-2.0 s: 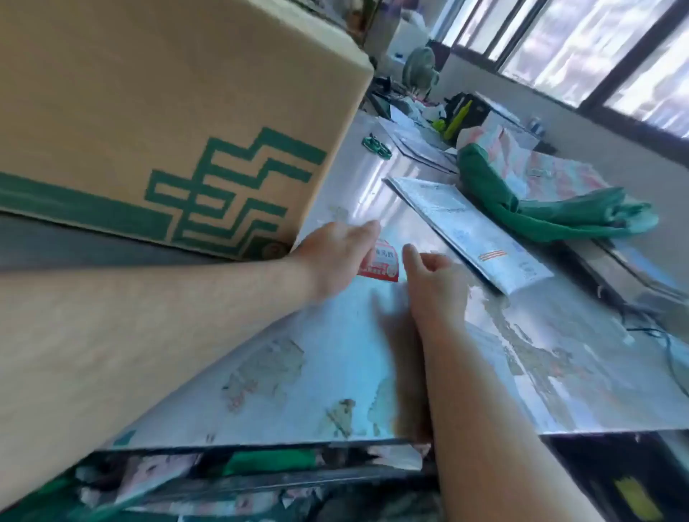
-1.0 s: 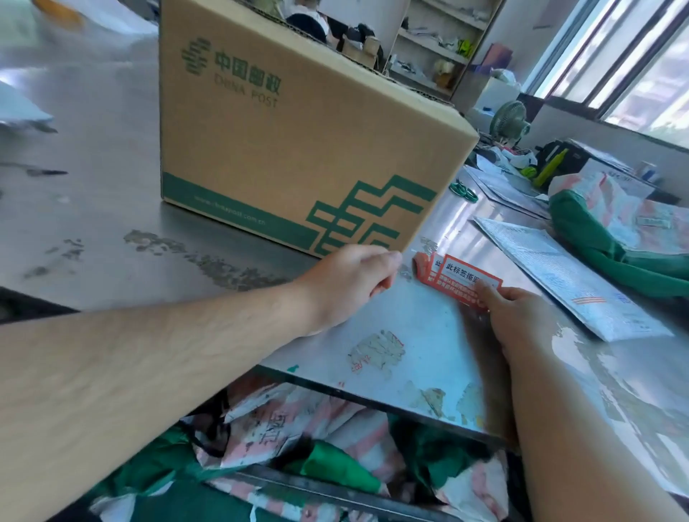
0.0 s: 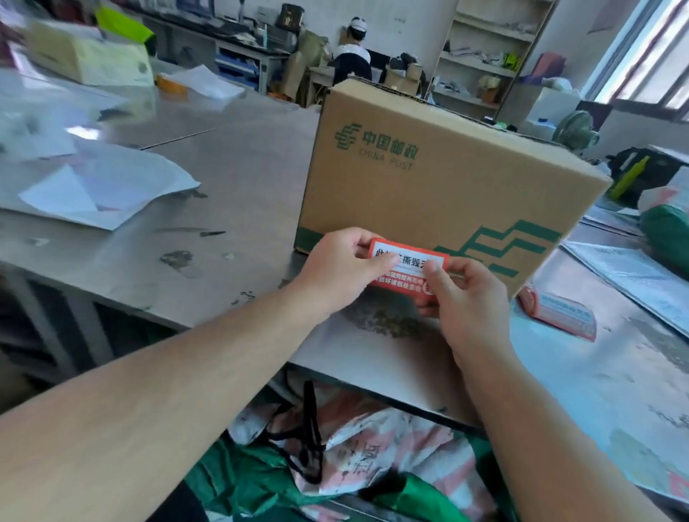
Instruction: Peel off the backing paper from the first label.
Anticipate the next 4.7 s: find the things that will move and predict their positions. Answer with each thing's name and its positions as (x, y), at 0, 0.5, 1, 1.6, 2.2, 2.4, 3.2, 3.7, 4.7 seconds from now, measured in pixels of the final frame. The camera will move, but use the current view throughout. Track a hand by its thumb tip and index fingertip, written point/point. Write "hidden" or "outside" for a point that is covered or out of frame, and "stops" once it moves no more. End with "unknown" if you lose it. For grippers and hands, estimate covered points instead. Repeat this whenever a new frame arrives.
red and white seal label: (407, 268) (402, 274) (400, 278) (393, 271) (405, 272) (408, 274) (407, 277) (406, 278) (402, 279)
left hand: (399, 254)/(390, 248) (381, 247)/(375, 255) (390, 245)/(386, 269) (394, 241)/(392, 263) (399, 247)/(406, 266) (405, 249)/(406, 265) (403, 261)/(404, 270) (397, 268)/(398, 271) (394, 273)/(401, 274)
right hand: (431, 259)/(430, 265) (431, 264)/(439, 272) (416, 268)/(444, 268) (427, 275)/(399, 267) (434, 277)/(406, 268) (436, 278)/(409, 269) (439, 274)/(403, 273) (443, 267)/(404, 271) (441, 269)/(398, 269)

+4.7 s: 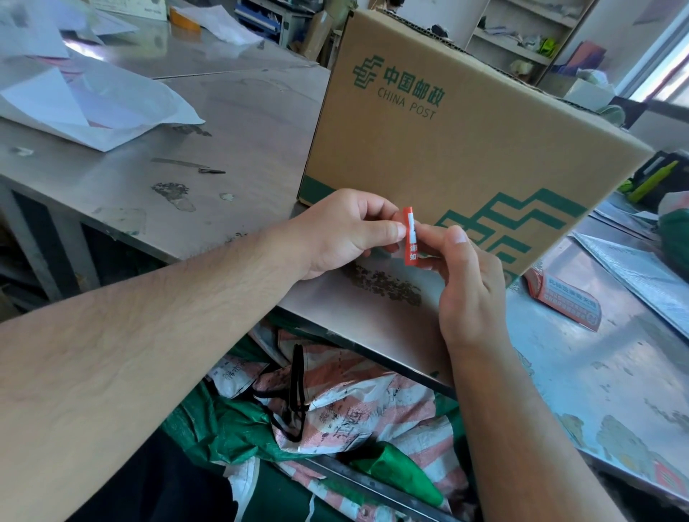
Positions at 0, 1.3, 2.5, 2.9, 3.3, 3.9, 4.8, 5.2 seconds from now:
white backing paper: hidden hidden hidden hidden hidden (401, 219) (381, 208) (368, 199)
left hand: (401, 231)/(408, 232) (405, 225)/(409, 226) (399, 230)/(406, 229) (413, 243)/(409, 245) (413, 247)/(409, 249) (398, 216)/(395, 224) (369, 198)/(375, 187) (391, 193)/(380, 185)
right hand: (454, 228)/(406, 223) (466, 224)/(407, 217) (455, 226)/(404, 211) (450, 218)/(401, 240) (432, 230)/(406, 256) (440, 230)/(420, 236) (454, 227)/(431, 239) (443, 230)/(422, 244)

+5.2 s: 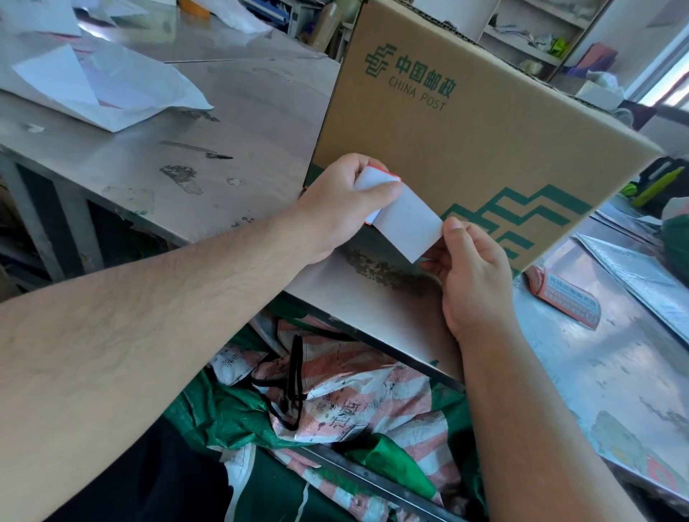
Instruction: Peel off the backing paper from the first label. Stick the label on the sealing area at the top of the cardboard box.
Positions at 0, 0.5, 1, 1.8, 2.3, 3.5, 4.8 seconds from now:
red and white seal label: (409, 222) (449, 210) (447, 225) (426, 191) (430, 183) (415, 186) (441, 169)
white backing paper: (374, 188) (372, 176) (366, 170) (359, 174) (357, 173) (354, 173) (350, 151)
left hand: (397, 183)/(386, 176) (365, 152)/(390, 160) (425, 199)/(405, 164) (409, 190)/(397, 196) (406, 177)/(395, 188) (396, 185)/(391, 189) (398, 150)/(395, 163)
right hand: (447, 222)/(426, 235) (489, 230)/(471, 231) (489, 234)/(474, 227) (493, 220)/(461, 223) (429, 219)/(423, 226) (459, 220)/(462, 224) (477, 193)/(462, 211)

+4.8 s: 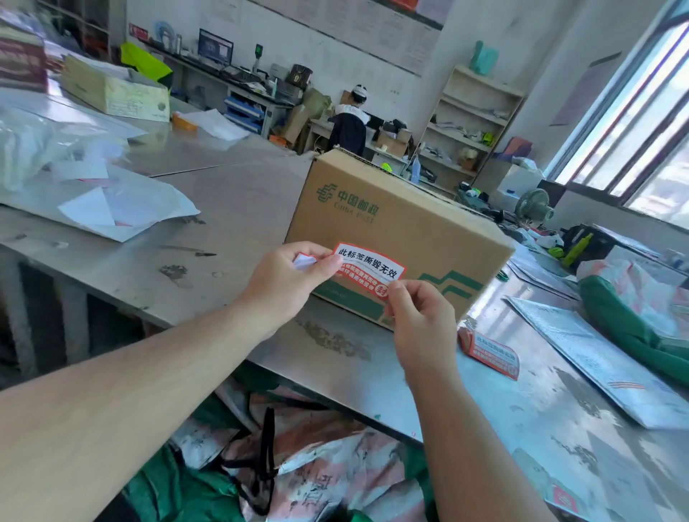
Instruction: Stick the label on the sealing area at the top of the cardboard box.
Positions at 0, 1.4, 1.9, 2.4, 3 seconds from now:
red and white seal label: (368, 269) (369, 156) (368, 152) (369, 166) (368, 175)
left hand: (338, 258)/(337, 267) (356, 131)/(344, 144) (354, 130)/(344, 143) (362, 142)/(334, 140) (353, 155)/(335, 150)
right hand: (395, 284)/(386, 297) (393, 150)/(386, 162) (393, 152)/(388, 164) (386, 159)/(396, 181) (384, 167)/(396, 185)

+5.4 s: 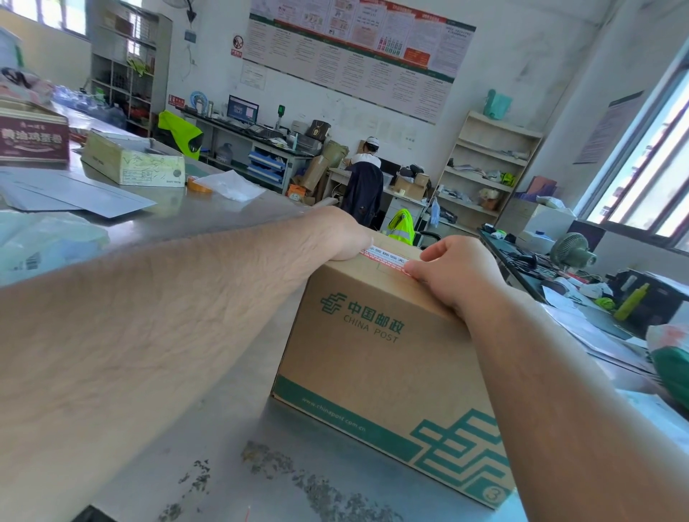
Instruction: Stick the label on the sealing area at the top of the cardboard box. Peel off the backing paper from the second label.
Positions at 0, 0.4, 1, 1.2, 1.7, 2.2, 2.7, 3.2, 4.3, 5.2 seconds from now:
white backing paper: hidden hidden (285, 250) (311, 331) (477, 483) (474, 495) (471, 491) (471, 490) (465, 481) (446, 458)
red and white seal label: hidden hidden hidden (593, 521) (593, 521) (593, 521) (579, 513) (580, 516) outside outside
right hand: (405, 261)/(419, 258) (410, 259)/(409, 265) (427, 277)/(425, 289) (436, 350)/(435, 363) (597, 493)/outside (581, 511)/(593, 502) (574, 491)/outside (608, 500)/(607, 518) outside (546, 500)/(538, 521)

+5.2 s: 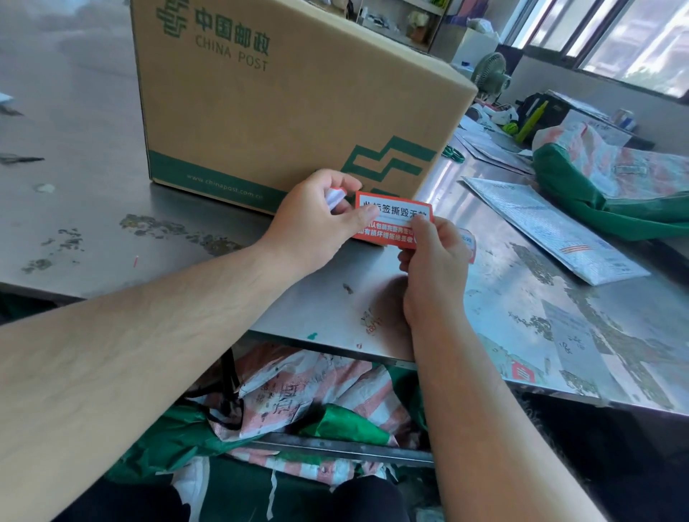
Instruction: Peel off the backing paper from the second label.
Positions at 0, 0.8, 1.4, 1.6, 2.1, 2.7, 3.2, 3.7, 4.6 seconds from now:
white backing paper: (335, 198) (314, 202) (317, 203) (320, 206) (326, 211) (317, 202) stops
red and white seal label: (392, 221) (372, 224) (361, 225) (362, 223) (363, 228) (352, 218) (357, 223) (357, 221) (351, 226)
left hand: (375, 204)/(359, 187) (355, 213)/(336, 216) (348, 197)/(335, 225) (350, 201)/(338, 225) (357, 210)/(342, 231) (357, 195)/(353, 218) (355, 194)/(363, 216) (358, 208)/(361, 217) (366, 204)/(365, 217)
right hand: (418, 218)/(409, 230) (395, 214)/(388, 236) (376, 219)/(380, 227) (376, 218)/(393, 213) (373, 219)/(369, 230) (380, 217)/(355, 211) (376, 217)/(359, 214) (376, 219)/(359, 213) (371, 219)/(353, 222)

